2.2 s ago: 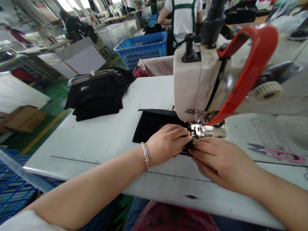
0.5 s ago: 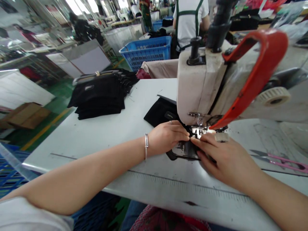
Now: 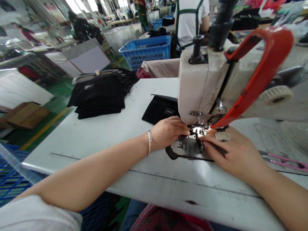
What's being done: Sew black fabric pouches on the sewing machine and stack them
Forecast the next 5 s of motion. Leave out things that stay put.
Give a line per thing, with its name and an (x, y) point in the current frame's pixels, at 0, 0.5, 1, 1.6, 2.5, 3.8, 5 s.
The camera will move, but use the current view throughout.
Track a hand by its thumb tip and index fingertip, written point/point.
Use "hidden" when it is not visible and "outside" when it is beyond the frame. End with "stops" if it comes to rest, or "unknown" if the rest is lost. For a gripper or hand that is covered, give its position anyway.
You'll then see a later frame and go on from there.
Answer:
black fabric zipper pouch: (166, 114) (164, 113) (155, 146) (162, 163) (173, 165) (175, 168) (174, 169)
left hand: (182, 130)/(190, 136) (183, 126)/(189, 132) (186, 142)/(191, 139) (177, 139)/(186, 129) (185, 210)/(192, 177) (189, 221)/(198, 213) (197, 212)/(201, 190)
right hand: (207, 144)/(202, 140) (207, 142)/(202, 139) (208, 144)/(203, 142) (203, 159)/(193, 154) (200, 208)/(192, 196) (196, 229)/(185, 222) outside/(196, 223)

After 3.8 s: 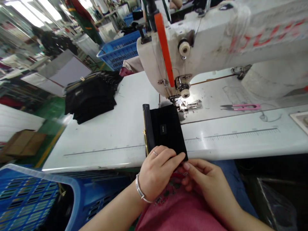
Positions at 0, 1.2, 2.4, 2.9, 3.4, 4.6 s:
black fabric zipper pouch: (165, 133) (163, 133) (158, 107) (158, 96) (157, 93) (159, 121)
left hand: (178, 161)/(185, 155) (181, 152)/(184, 140) (170, 126)/(175, 126) (169, 111)/(173, 111) (169, 107)/(172, 109) (171, 117)/(176, 111)
right hand: (184, 164)/(180, 168) (193, 164)/(184, 161) (184, 127)/(175, 125) (179, 115)/(175, 110) (180, 114)/(176, 112) (186, 116)/(175, 112)

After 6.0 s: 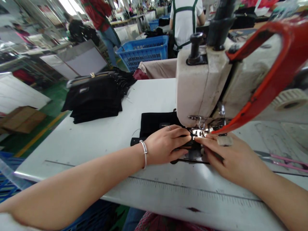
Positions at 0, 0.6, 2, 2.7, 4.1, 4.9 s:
black fabric zipper pouch: (165, 132) (165, 118) (166, 128) (164, 129) (164, 122) (163, 122)
left hand: (189, 151)/(192, 139) (181, 142)/(188, 137) (187, 145)/(191, 141) (191, 147)/(193, 148) (189, 137)/(192, 140) (189, 139)/(193, 140)
right hand: (207, 149)/(197, 140) (207, 141)/(208, 141) (203, 145)/(201, 147) (200, 146)/(197, 147) (204, 139)/(197, 142) (197, 142)/(195, 141)

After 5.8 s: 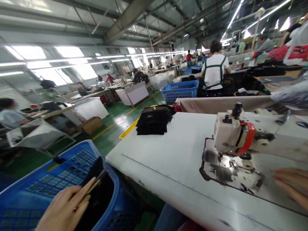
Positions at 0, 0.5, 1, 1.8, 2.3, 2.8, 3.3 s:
black fabric zipper pouch: (153, 118) (154, 119) (159, 115) outside outside (215, 230) (213, 230)

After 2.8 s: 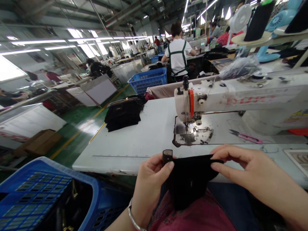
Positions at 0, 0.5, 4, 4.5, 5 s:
black fabric zipper pouch: (190, 180) (188, 180) (164, 155) (172, 141) (173, 144)
left hand: (175, 163)/(174, 157) (174, 163)/(171, 156) (178, 133)/(177, 135) unknown
right hand: (211, 165)/(213, 162) (213, 160)/(223, 157) (189, 141)/(179, 138) (189, 137)/(181, 132) (192, 141)/(183, 135)

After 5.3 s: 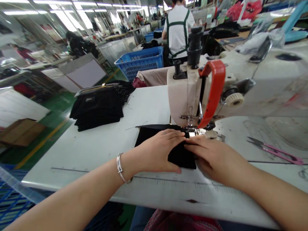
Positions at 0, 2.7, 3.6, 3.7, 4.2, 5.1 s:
left hand: (181, 171)/(187, 140) (179, 142)/(189, 136) (171, 158)/(190, 143) (173, 157)/(191, 143) (172, 157)/(191, 143) (178, 141)/(187, 136)
right hand: (201, 156)/(186, 148) (210, 179)/(193, 168) (200, 138)/(191, 132) (200, 137)/(192, 132) unknown

